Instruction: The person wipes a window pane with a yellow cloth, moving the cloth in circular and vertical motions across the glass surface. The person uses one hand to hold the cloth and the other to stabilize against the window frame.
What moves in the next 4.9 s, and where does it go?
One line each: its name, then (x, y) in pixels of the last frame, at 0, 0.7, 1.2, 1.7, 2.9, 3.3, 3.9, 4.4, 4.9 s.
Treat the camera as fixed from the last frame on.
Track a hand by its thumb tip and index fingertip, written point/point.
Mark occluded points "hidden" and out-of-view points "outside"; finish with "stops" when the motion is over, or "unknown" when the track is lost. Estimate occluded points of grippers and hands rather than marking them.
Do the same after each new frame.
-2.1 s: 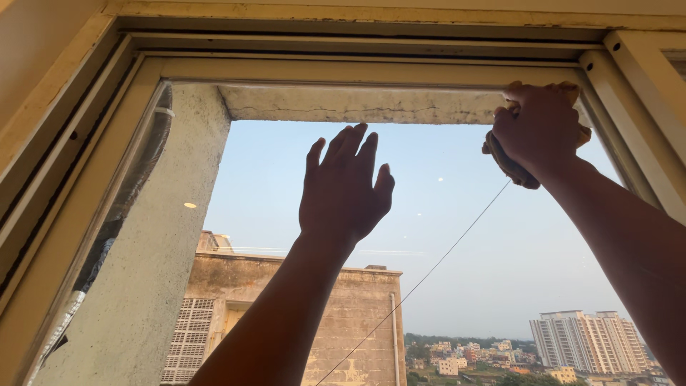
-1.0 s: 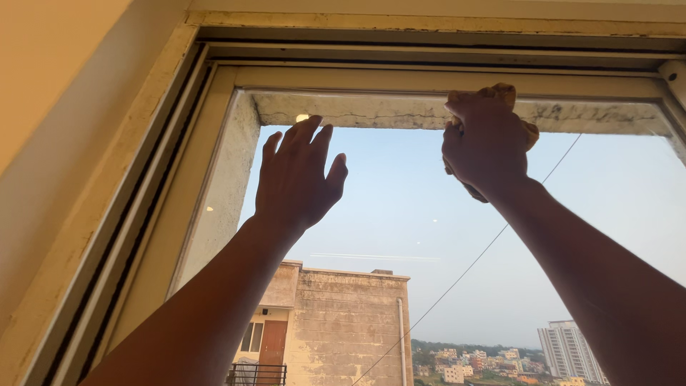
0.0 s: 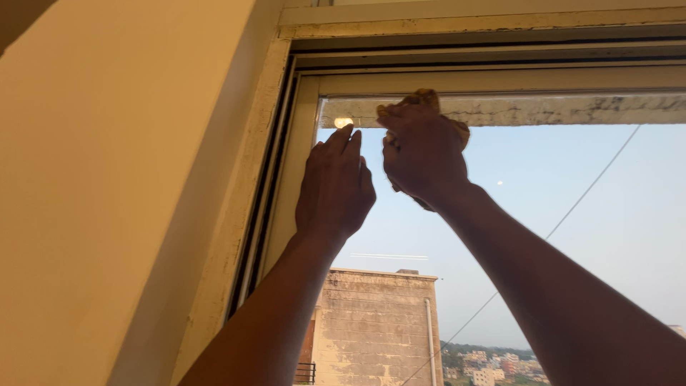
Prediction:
yellow cloth: (424, 143) (407, 202) (424, 238) (530, 218) outside (682, 222) (510, 206) (419, 227) (431, 263)
left hand: (361, 159)/(355, 131) (357, 213)/(353, 175) (354, 216)/(346, 180) (433, 209)/(410, 170) (493, 216)/(477, 178) (455, 221)/(442, 183) (394, 230)/(380, 191) (375, 243)/(367, 205) (366, 275)/(370, 228)
right hand: (387, 140)/(380, 118) (374, 214)/(360, 185) (392, 253)/(370, 225) (490, 212)/(470, 188) outside (630, 203)/(618, 180) (471, 200)/(463, 167) (386, 233)/(375, 195) (400, 280)/(387, 234)

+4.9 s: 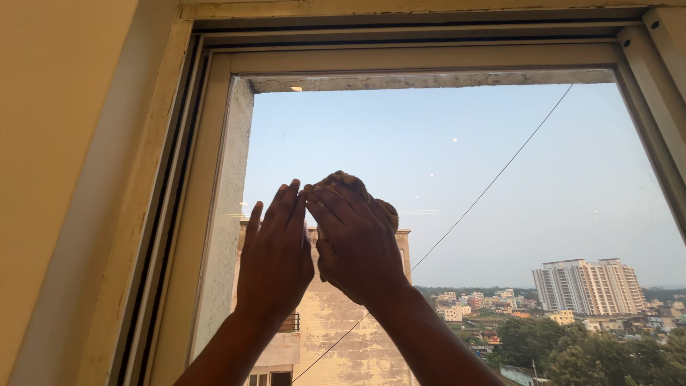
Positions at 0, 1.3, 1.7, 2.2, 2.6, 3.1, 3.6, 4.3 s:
yellow cloth: (349, 218) (572, 233) (570, 237) (409, 215) (330, 230) (329, 249) (396, 263) (526, 260)
left hand: (298, 234)/(299, 192) (403, 240)/(390, 202) (389, 244)/(381, 202) (303, 238)/(296, 201) (278, 248)/(275, 211) (284, 257)/(276, 218) (352, 263)/(337, 221) (461, 267)/(447, 224)
right hand: (324, 235)/(309, 196) (537, 223)/(526, 194) (534, 230)/(530, 197) (378, 216)/(377, 179) (303, 243)/(297, 207) (299, 277)/(290, 239) (374, 282)/(354, 245) (503, 266)/(487, 241)

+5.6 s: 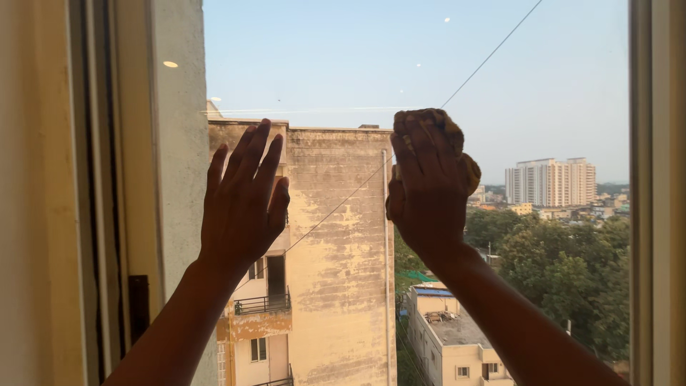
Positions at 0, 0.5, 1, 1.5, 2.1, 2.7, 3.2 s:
yellow cloth: (434, 157) (287, 173) (294, 197) (411, 190) (540, 142) (516, 51) (403, 7)
left hand: (282, 180)/(275, 139) (222, 189)/(207, 149) (252, 202)/(234, 156) (348, 202)/(341, 151) (422, 139)/(416, 90) (342, 66)/(332, 12) (252, 59)/(233, 4)
right hand: (403, 172)/(397, 133) (261, 193)/(250, 152) (274, 229)/(250, 195) (394, 199)/(371, 172) (506, 134)/(494, 101) (476, 38)/outside (360, 19)/outside

